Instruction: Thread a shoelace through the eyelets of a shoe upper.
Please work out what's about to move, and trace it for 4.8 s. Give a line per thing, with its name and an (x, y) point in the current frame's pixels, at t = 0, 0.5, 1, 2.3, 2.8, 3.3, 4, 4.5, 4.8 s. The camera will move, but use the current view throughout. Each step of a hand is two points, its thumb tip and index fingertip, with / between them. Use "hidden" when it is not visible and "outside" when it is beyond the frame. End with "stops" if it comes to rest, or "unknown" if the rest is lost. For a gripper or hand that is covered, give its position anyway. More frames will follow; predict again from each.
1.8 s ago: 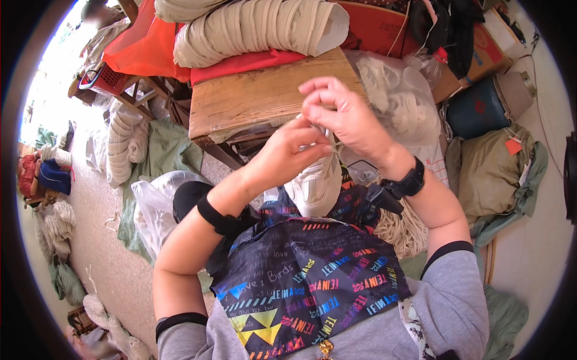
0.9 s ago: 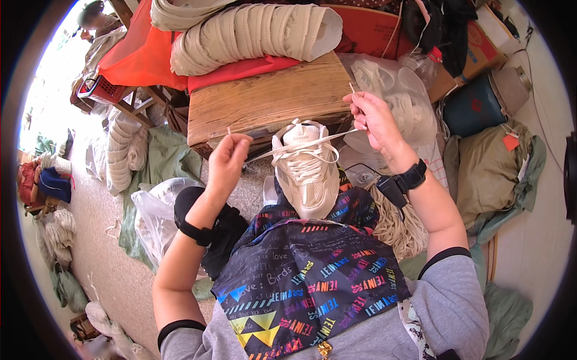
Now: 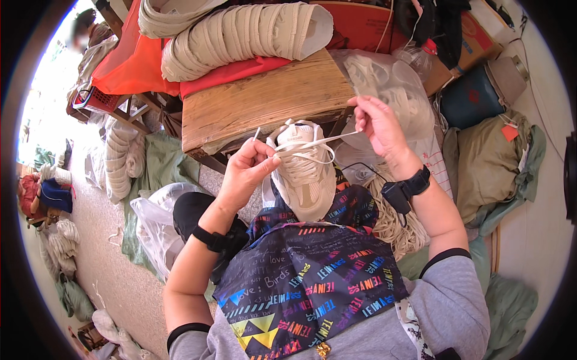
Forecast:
white mesh shoe upper: (304, 173) (304, 173) (303, 172) (302, 173) (299, 174) (296, 176) (301, 175) (294, 187) (313, 198)
flat cream shoelace: (304, 151) (302, 154) (301, 157) (301, 157) (298, 156) (291, 163) (295, 158) (278, 167) (313, 174)
white shoe upper with grey stripes: (267, 193) (267, 193) (267, 193) (267, 193) (267, 193) (271, 194) (234, 188) (135, 179) (232, 115)
left hand: (278, 161)/(272, 158) (240, 147)/(253, 147) (250, 152)/(256, 151) (276, 155)/(273, 150) (253, 164)/(258, 171) (289, 207)/(285, 209) (231, 196)/(240, 196) (163, 229)/(164, 205) (189, 158)/(211, 136)
right hand: (361, 97)/(351, 103) (333, 130)/(331, 135) (323, 139)/(329, 141) (307, 144)/(314, 143) (308, 127)/(310, 122) (305, 147)/(304, 130) (309, 142)/(309, 127) (281, 148)/(280, 132) (287, 97)/(262, 97)

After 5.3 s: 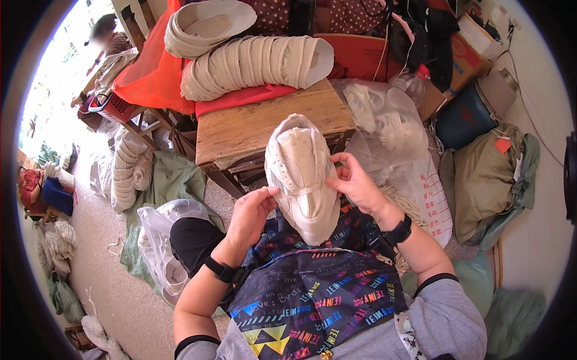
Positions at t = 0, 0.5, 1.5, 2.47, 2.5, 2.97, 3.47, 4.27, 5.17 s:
white shoe upper with grey stripes: (303, 178) (306, 185) (311, 185) (315, 189) (314, 189) (304, 186) (298, 187) stops
left hand: (265, 187)/(276, 188) (285, 158)/(270, 137) (233, 142)/(241, 149) (303, 155)/(293, 139) (302, 156)/(292, 140) (284, 155)/(275, 147) (277, 154)/(271, 146) (268, 181)/(265, 170) (266, 187)/(265, 177)
right hand: (327, 180)/(330, 160) (332, 182)/(330, 166) (311, 136)/(304, 133) (323, 144)/(318, 136) (322, 145)/(317, 136) (379, 180)/(372, 182) (385, 220)/(386, 219) (387, 206)/(388, 206) (384, 209)/(388, 205)

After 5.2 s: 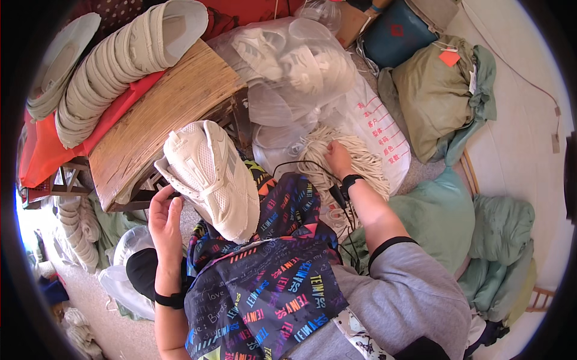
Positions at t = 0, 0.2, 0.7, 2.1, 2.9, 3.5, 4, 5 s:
white shoe upper with grey stripes: (212, 180) (212, 180) (213, 179) (210, 183) (212, 172) (222, 174) (225, 173) (228, 168)
flat cream shoelace: hidden hidden hidden (219, 178) (210, 191) (217, 181) (217, 181) (208, 180)
left hand: (175, 199)/(172, 187) (172, 202)/(169, 189) (177, 204)/(174, 192) (192, 215)/(191, 211) (215, 202)/(212, 202) (217, 202)/(203, 186) (225, 204)/(207, 185) (203, 189)/(199, 174)
right hand: (327, 153)/(330, 148) (330, 151)/(331, 149) (329, 150)/(330, 148) (258, 145)/(262, 145) (214, 195)/(198, 184) (226, 177)/(231, 169) (222, 178)/(228, 172) (214, 174)/(219, 172)

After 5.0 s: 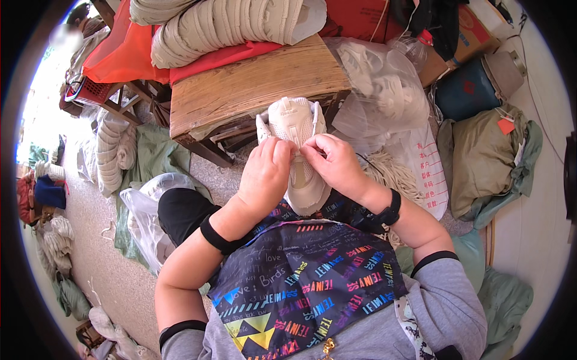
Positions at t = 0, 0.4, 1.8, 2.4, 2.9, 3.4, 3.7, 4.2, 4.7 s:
flat cream shoelace: (297, 151) (301, 158) (299, 157) (301, 157) (284, 159) (296, 155) (298, 156) stops
left hand: (288, 158)/(291, 143) (235, 190)/(241, 183) (88, 233)/(89, 226) (92, 198)/(94, 192) (76, 265)/(81, 267) (231, 145)/(236, 145) (271, 154)/(274, 159) (283, 168)/(284, 176) (282, 167)/(276, 171)
right hand: (306, 149)/(308, 149) (334, 163)/(337, 162) (418, 175)/(418, 172) (456, 140)/(457, 142) (495, 175)/(495, 169) (338, 140)/(335, 139) (319, 155)/(321, 159) (317, 155)/(323, 160) (314, 156)/(320, 152)

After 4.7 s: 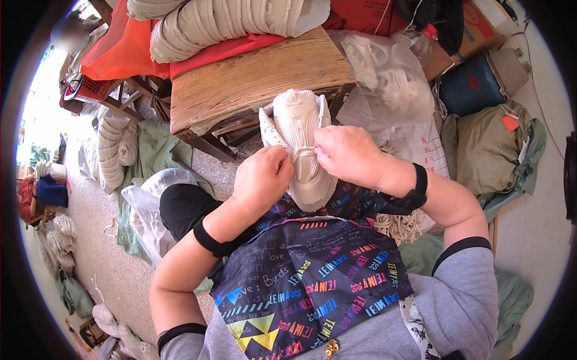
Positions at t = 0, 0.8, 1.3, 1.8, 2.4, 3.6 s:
flat cream shoelace: (305, 151) (303, 151) (303, 151) (304, 150) (314, 138) (309, 144)
left hand: (286, 161)/(280, 165) (283, 160)/(279, 150) (284, 163)/(281, 152) (286, 148)/(282, 149) (309, 143)/(310, 133) (313, 131)/(309, 124)
right hand: (319, 150)/(325, 146) (326, 151)/(326, 143) (325, 150)/(313, 133) (325, 155)/(318, 137) (322, 159)/(323, 135) (321, 155)/(325, 138)

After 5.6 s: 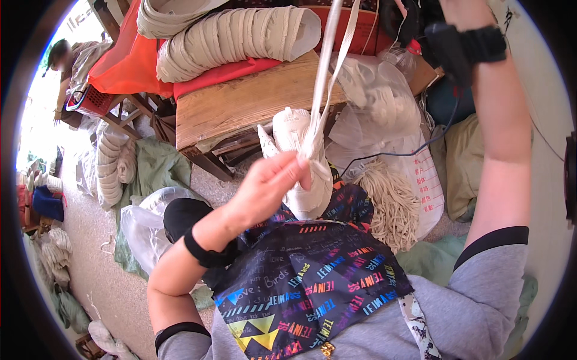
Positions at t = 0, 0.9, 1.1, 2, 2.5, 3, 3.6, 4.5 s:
flat cream shoelace: (315, 126) (291, 166) (292, 166) (295, 163) (294, 161) (282, 139) (279, 112) (281, 169)
left hand: (292, 159)/(295, 182) (278, 179)/(271, 177) (276, 175)/(269, 176) (280, 167)/(272, 171) (257, 162)/(263, 166) (216, 69)/(212, 101) (222, 16)/(266, 23) (86, 180)/(86, 174)

